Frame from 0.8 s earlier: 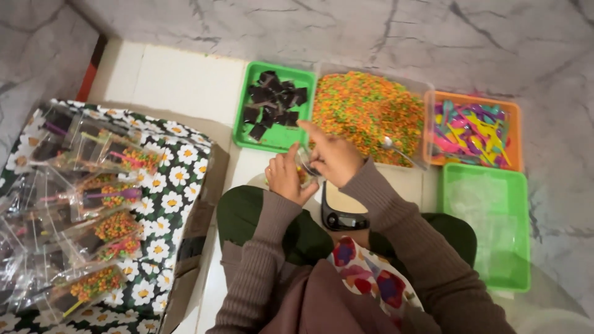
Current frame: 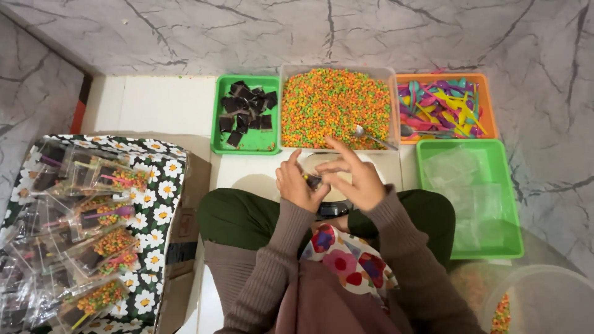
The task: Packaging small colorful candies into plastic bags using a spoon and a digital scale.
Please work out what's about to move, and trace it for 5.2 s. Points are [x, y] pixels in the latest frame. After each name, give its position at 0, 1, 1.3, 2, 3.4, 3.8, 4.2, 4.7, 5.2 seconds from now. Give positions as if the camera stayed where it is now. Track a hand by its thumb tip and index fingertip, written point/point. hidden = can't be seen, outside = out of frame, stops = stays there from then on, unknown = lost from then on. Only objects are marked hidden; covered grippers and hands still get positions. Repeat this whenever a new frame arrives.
clear bag of candies with chocolate packet and yellow spoon: [313, 179] [332, 208] [332, 210] [328, 206] [128, 179] [122, 174] [115, 175] [119, 171] [119, 171]
left hand: [329, 184]/[300, 148] [333, 190]/[333, 189] [331, 188]/[332, 186] [321, 184]/[322, 187] [125, 187]/[115, 186] [119, 176]/[99, 184] [122, 176]/[105, 182] [227, 173]/[214, 160] [253, 186]/[247, 179]
right hand: [326, 177]/[325, 136] [361, 183]/[373, 146] [350, 189]/[383, 141] [340, 181]/[367, 145] [406, 149]/[406, 149] [405, 149]/[402, 151] [399, 150]/[396, 152] [416, 146]/[416, 148] [455, 195]/[472, 189]

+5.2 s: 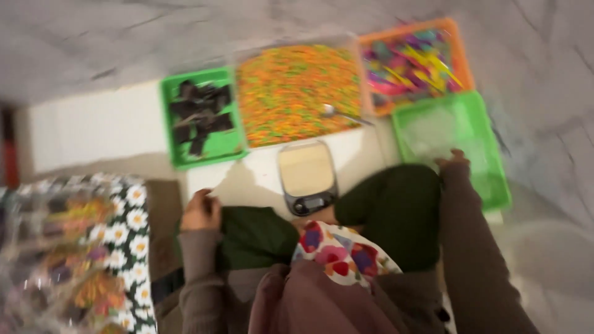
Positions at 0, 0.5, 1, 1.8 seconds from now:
empty clear plastic bag: hidden hidden [447, 143] [437, 177]
left hand: [216, 201]/[209, 193] [218, 192]/[217, 186] [217, 189]/[217, 185] [440, 199]/[434, 136]
right hand: [435, 159]/[452, 150] [430, 167]/[444, 161] [458, 154]/[459, 153] [448, 173]/[441, 156]

